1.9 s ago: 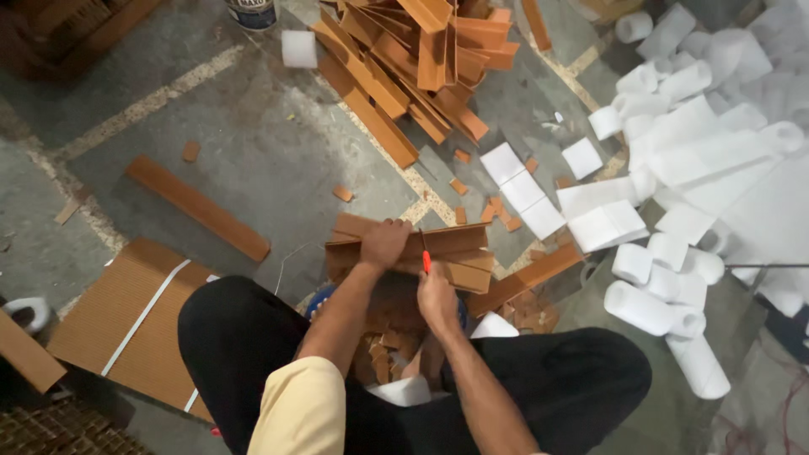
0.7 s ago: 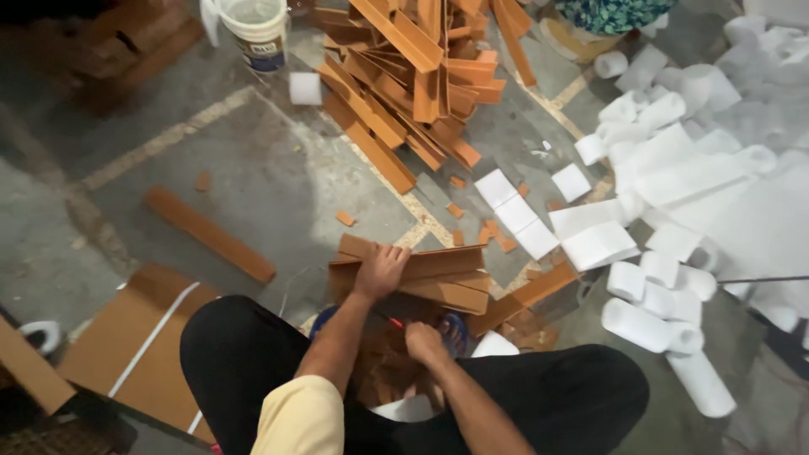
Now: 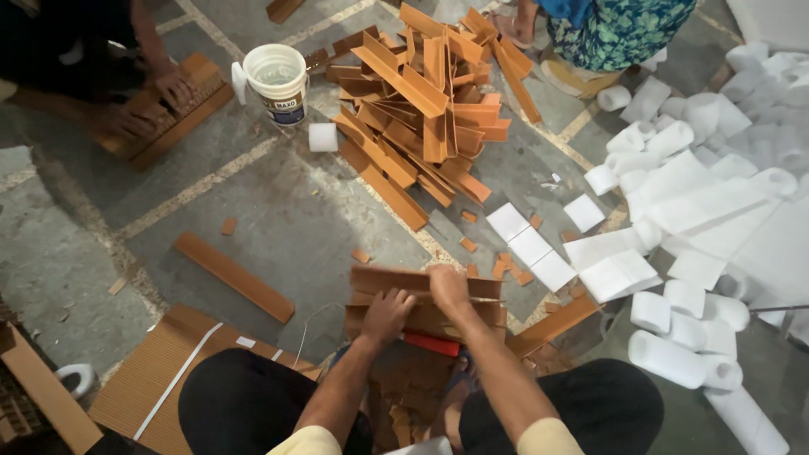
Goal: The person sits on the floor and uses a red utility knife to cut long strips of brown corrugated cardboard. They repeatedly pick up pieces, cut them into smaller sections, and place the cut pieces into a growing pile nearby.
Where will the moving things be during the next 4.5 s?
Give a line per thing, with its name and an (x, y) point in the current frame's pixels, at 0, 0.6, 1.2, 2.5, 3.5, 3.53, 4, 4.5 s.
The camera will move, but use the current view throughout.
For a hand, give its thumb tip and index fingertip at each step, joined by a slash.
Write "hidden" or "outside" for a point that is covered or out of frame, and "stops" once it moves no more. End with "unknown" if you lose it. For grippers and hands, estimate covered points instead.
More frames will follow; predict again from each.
brown angled cardboard strip: (426, 283) (505, 279) (475, 284) (454, 102) stops
brown angled cardboard strip: (235, 276) (235, 276) (235, 276) (235, 276) (361, 164) (369, 170) (431, 239) (411, 321)
notched cardboard template strip: (426, 313) (395, 328) (395, 328) (395, 328) (409, 332) (413, 335) (508, 311) (446, 318)
left hand: (406, 314)/(412, 300) (472, 272)/(472, 268) (469, 264)/(468, 264) (332, 247)/(317, 238) (362, 233)/(365, 221) (366, 235)/(371, 223) (396, 288)/(402, 262) (332, 299)/(336, 292)
right hand: (432, 273)/(430, 274) (481, 276)/(485, 276) (485, 282)/(473, 287) (454, 204)/(459, 196) (453, 320)/(444, 311) (456, 320)/(447, 312) (506, 306)/(512, 307) (474, 321)/(466, 309)

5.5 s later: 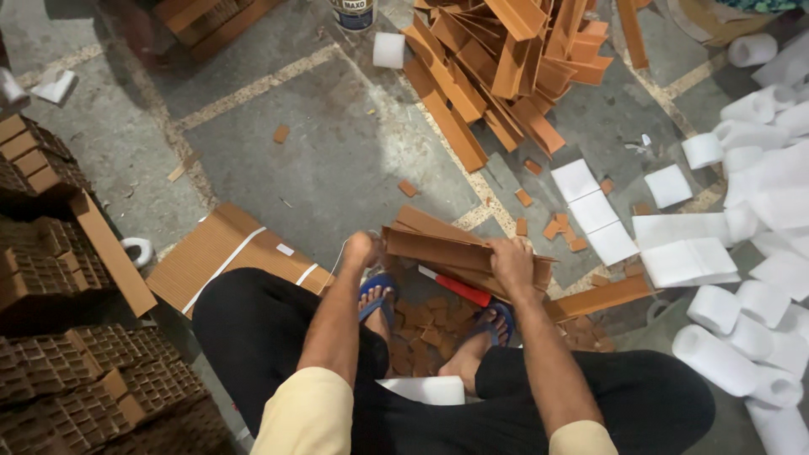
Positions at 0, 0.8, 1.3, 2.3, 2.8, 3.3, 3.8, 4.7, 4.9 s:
red utility knife: (460, 288) (460, 288) (460, 288) (439, 297) (462, 286) (464, 268) (461, 265) (475, 263) (475, 264)
notched cardboard template strip: (461, 245) (466, 251) (469, 249) (463, 234) (463, 242) (462, 236) (459, 226) (469, 228) (471, 229)
left hand: (381, 240)/(377, 246) (389, 234)/(385, 227) (382, 231)/(380, 225) (440, 240)/(439, 239) (441, 240)/(439, 239) (447, 241)/(445, 243) (449, 240)/(452, 240) (451, 237)/(458, 232) (456, 236)/(458, 233)
right hand: (495, 254)/(489, 242) (487, 267)/(495, 240) (531, 273)/(551, 263) (456, 303)/(454, 297) (465, 299)/(470, 284) (460, 285)/(472, 273) (457, 284)/(469, 283) (472, 281)/(484, 279) (470, 278)/(482, 278)

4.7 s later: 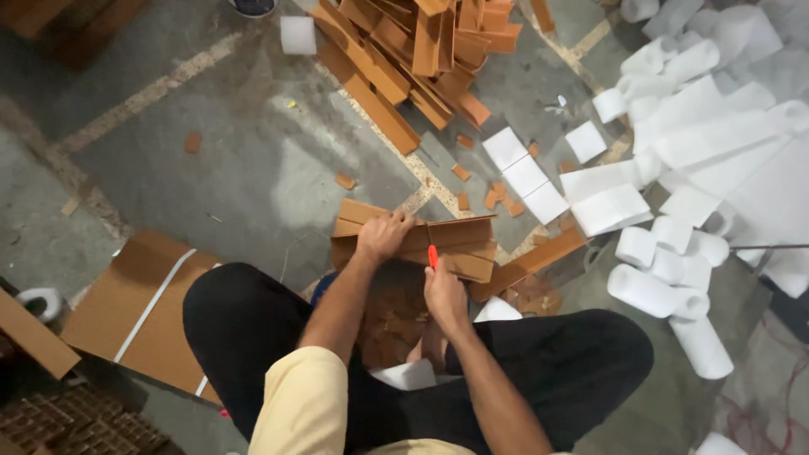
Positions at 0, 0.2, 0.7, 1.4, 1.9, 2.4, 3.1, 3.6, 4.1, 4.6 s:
red utility knife: (432, 257) (430, 257) (428, 261) (424, 277) (418, 276) stops
brown angled cardboard strip: (415, 240) (415, 242) (414, 240) (414, 250) (438, 258) (444, 208) (507, 215) (481, 234) (430, 153) (405, 20)
notched cardboard template strip: (423, 225) (424, 227) (423, 227) (421, 234) (436, 244) (430, 264) (386, 261) stops
left hand: (402, 231)/(407, 224) (407, 229)/(407, 225) (408, 235)/(409, 234) (406, 235)/(406, 233) (407, 261)/(417, 240) (406, 253)/(410, 240) (484, 216)/(487, 220) (481, 231)/(472, 234) (417, 163)/(413, 165) (277, 167)/(257, 141)
right hand: (429, 272)/(441, 267) (427, 269)/(438, 267) (423, 271)/(434, 271) (423, 291)/(431, 289) (433, 259)/(435, 244) (461, 208)/(450, 200) (500, 220)/(499, 225) (492, 228)/(477, 229) (416, 246)/(415, 229) (456, 132)/(461, 112)

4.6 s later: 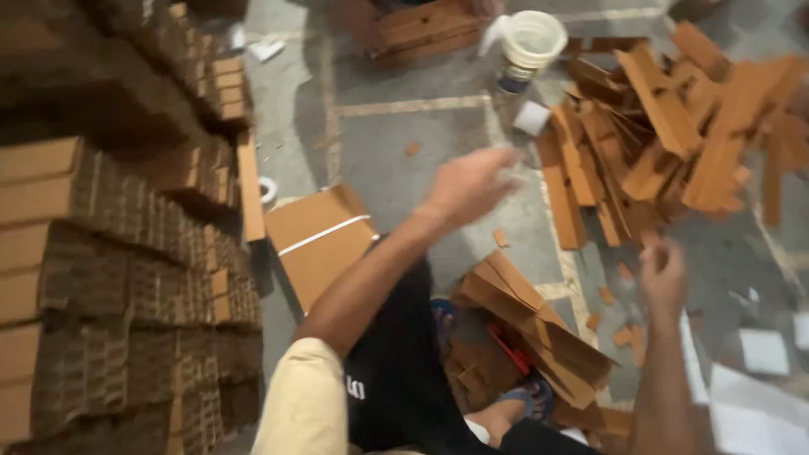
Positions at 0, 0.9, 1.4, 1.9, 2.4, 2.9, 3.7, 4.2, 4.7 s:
red utility knife: (508, 348) (508, 348) (475, 340) (453, 311) (430, 280) (395, 279) (402, 278) (376, 236) (357, 219)
loose white plastic strap: hidden (431, 249) (375, 246) (358, 289) (274, 367) stops
left hand: (514, 185)/(511, 162) (346, 281)/(340, 279) (347, 270)/(341, 277) (327, 335)/(325, 340) (350, 307)/(340, 294) (370, 276)/(364, 276) (336, 251)/(326, 241) (336, 219)/(326, 219) (337, 213)/(333, 218)
right hand: (646, 249)/(660, 236) (488, 365)/(499, 348) (476, 351)/(484, 347) (471, 344)/(474, 337) (438, 303)/(440, 290) (399, 292)/(401, 281) (404, 292)/(407, 282) (385, 254)/(386, 248) (365, 240)/(370, 232)

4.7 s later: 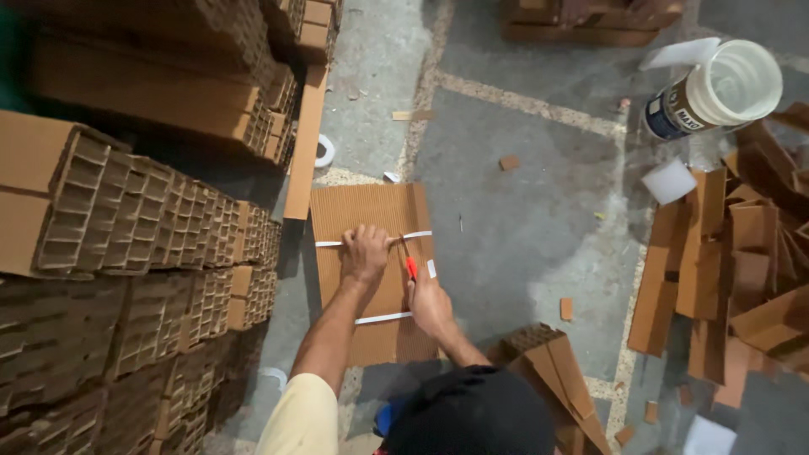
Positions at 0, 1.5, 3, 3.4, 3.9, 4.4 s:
red utility knife: (411, 265) (462, 344) stops
stack of nested cardboard strips: (404, 265) (398, 264) (394, 273) (406, 270) (407, 260) (393, 239)
brown angled cardboard strip: hidden hidden hidden hidden (416, 264) (488, 328)
left hand: (391, 240)/(384, 244) (396, 346)/(380, 300) (395, 306)/(382, 295) (395, 294)/(396, 299) (413, 298)/(402, 277) (474, 313)/(474, 307)
right hand: (411, 284)/(420, 273) (409, 352)/(400, 315) (435, 319)/(452, 303) (431, 333)/(441, 320) (441, 329)/(448, 307) (541, 413)/(541, 375)

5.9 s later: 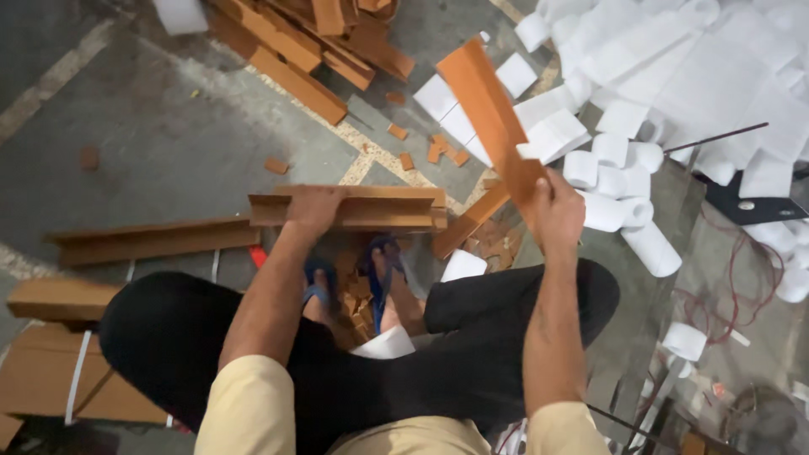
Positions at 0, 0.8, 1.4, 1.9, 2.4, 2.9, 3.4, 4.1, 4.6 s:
notched cardboard template strip: (503, 139) (455, 146) (401, 131) (359, 119) (341, 137) (331, 126) (331, 47) (334, 195) (342, 189)
brown angled cardboard strip: (348, 209) (367, 213) (359, 204) (375, 196) (354, 217) (356, 200) (335, 207) (337, 204) (347, 203)
left hand: (332, 200)/(342, 193) (313, 213)/(314, 203) (311, 223)/(313, 199) (325, 217)/(323, 192) (312, 231)/(314, 211) (320, 223)/(314, 193) (313, 138)/(305, 106) (289, 201)/(292, 194) (255, 216)/(245, 207)
right hand: (542, 185)/(544, 173) (497, 158)/(499, 155) (589, 211)/(589, 203) (482, 283)/(485, 276) (376, 161)/(379, 144) (383, 146)/(383, 140) (393, 119)/(389, 95) (391, 181)/(384, 169) (422, 181)/(428, 162)

